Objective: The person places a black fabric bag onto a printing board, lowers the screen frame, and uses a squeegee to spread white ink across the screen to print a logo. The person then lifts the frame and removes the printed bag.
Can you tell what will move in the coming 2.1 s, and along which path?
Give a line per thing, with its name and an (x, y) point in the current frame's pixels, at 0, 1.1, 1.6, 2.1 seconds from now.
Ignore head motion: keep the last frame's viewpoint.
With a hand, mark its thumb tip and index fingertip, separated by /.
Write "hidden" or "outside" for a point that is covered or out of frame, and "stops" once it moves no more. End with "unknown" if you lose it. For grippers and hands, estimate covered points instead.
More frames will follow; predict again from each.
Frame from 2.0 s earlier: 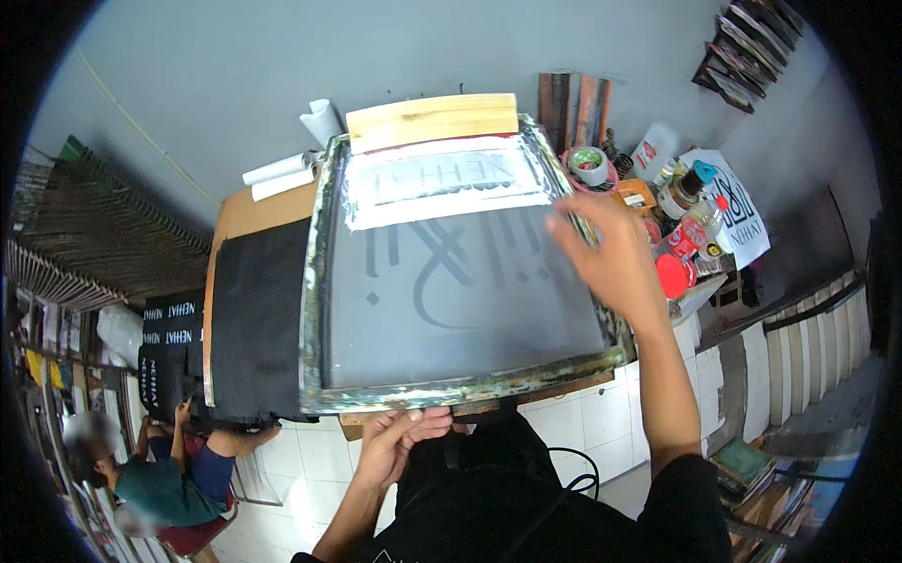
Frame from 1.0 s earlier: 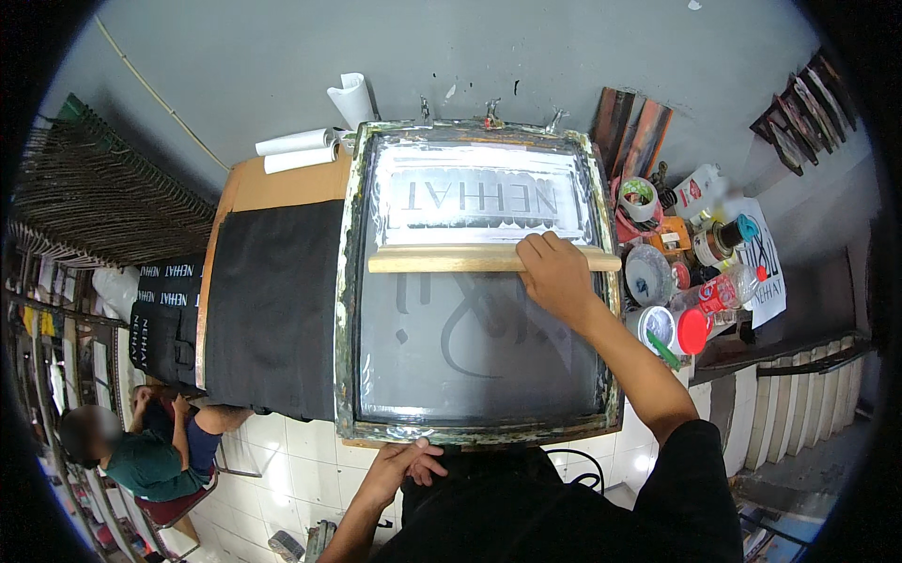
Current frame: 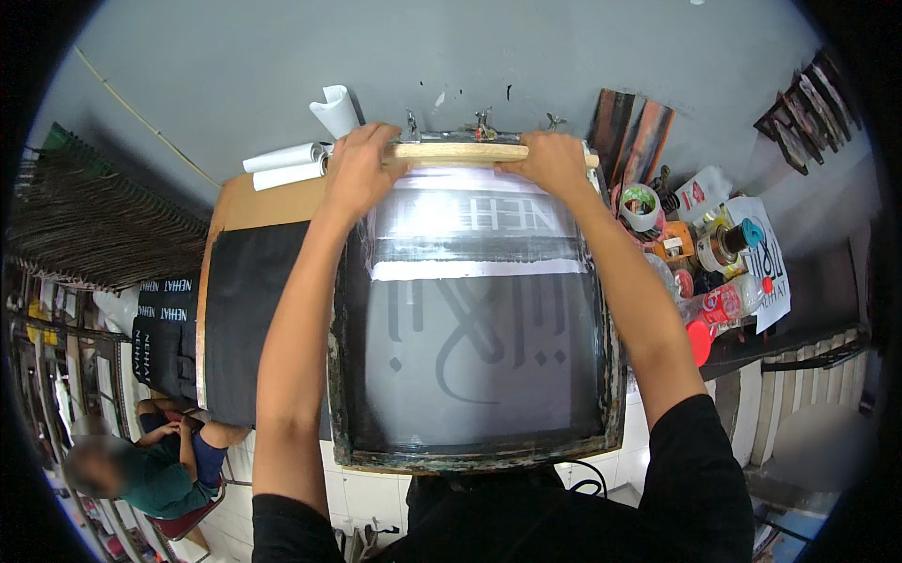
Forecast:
wooden squeegee: (472, 152) (490, 264) (474, 146) (480, 159)
left hand: (406, 159)/(395, 139) (380, 383)/(343, 339) (389, 462)/(320, 411) (386, 468)/(291, 438)
right hand: (501, 170)/(530, 152) (537, 265)/(540, 251) (506, 168)/(516, 140) (602, 201)/(612, 153)

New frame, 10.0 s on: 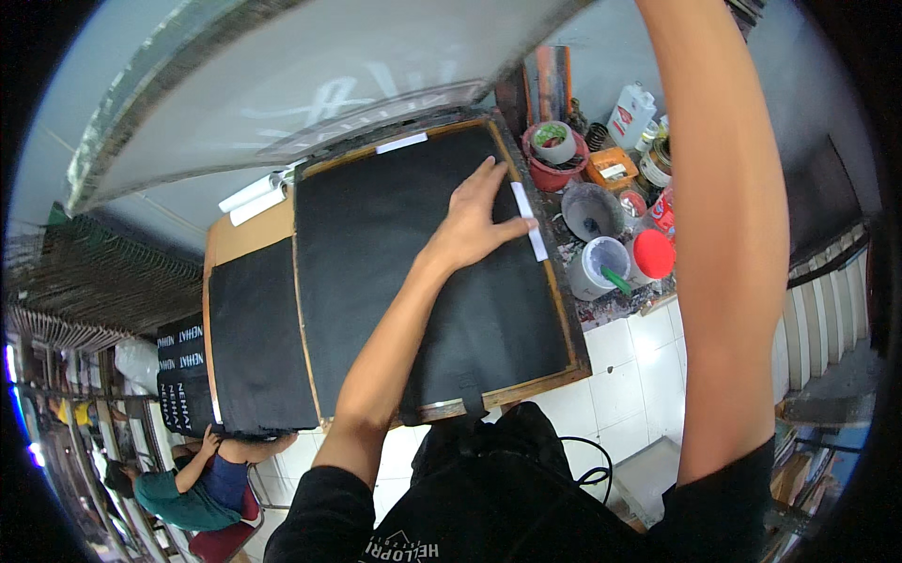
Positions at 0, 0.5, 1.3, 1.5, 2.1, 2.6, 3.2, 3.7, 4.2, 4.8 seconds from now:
screen printing frame: hidden (422, 268) (420, 262) (421, 268) (415, 261) (415, 261) (415, 261) (415, 261) (414, 259) (341, 206)
wooden squeegee: hidden (347, 148) (385, 214) (395, 237) (383, 135) (386, 154) (396, 231) (388, 158) (377, 138) (270, 166)
black fabric bag: (423, 274) hidden hidden hidden hidden hidden hidden hidden hidden (336, 360)
left hand: (525, 228)/(500, 170) (379, 421)/(402, 422) (322, 395)/(344, 404) (308, 376)/(328, 384) (297, 234)/(298, 233) (335, 180)/(324, 174) (342, 268)/(329, 243) (359, 429)/(292, 383) (367, 425)/(297, 386) (166, 323)/(103, 309)

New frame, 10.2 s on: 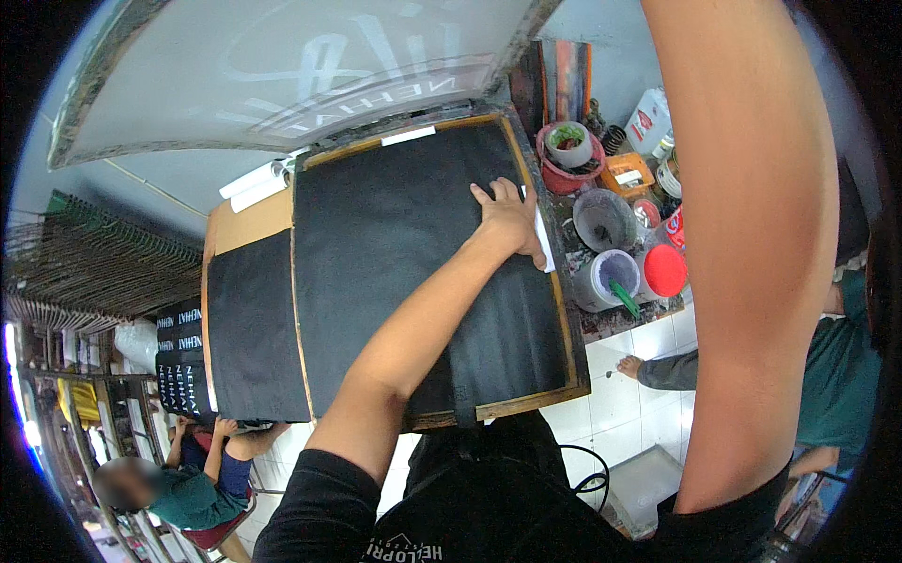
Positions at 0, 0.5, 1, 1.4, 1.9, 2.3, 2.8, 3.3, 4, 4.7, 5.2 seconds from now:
screen printing frame: hidden (337, 232) (419, 263) (424, 262) (409, 261) stops
wooden squeegee: hidden (285, 163) (380, 128) (396, 134) (407, 195) (403, 227) (392, 168) (388, 137) (404, 224) (389, 141) (373, 131)
black fabric bag: (423, 274) (390, 383) stops
left hand: (539, 269)/(524, 187) (295, 365)/(324, 310) (379, 418)/(396, 420) (344, 419)/(369, 430) (303, 356)/(278, 342) (308, 359)/(286, 345) (296, 320)/(272, 299) (324, 163)/(317, 151) (333, 248)/(326, 234) (357, 434)/(284, 376) (359, 430)/(293, 388)

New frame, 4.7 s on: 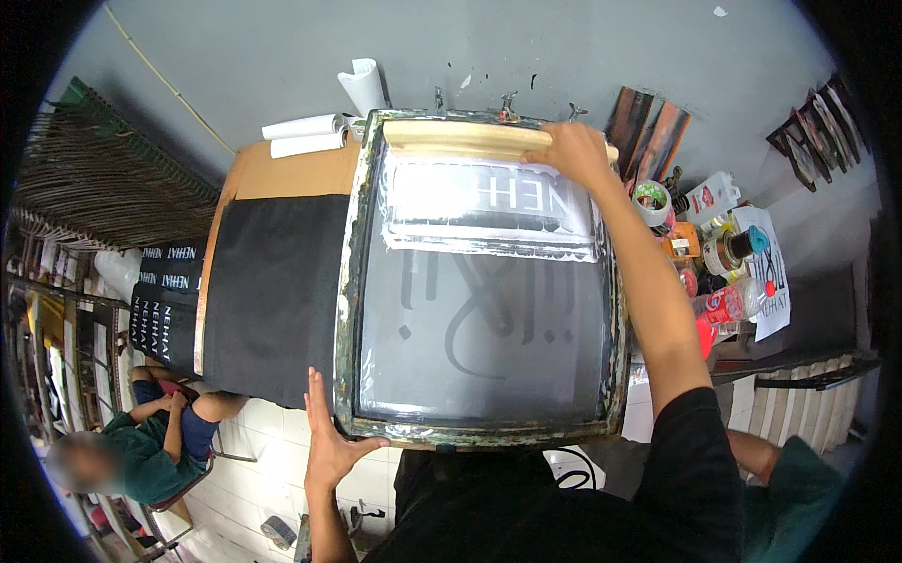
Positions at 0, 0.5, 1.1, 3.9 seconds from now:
screen printing frame: (486, 274) (487, 278) (452, 106) hidden
black fabric bag: (275, 298) (275, 298) (275, 298) (480, 309)
left hand: (388, 445)/(314, 371) (384, 437)/(327, 389) (193, 242)/(54, 217) (576, 239)/(546, 176)
right hand: (525, 162)/(545, 139) (538, 130)/(555, 95) (835, 203)/(809, 181) unknown

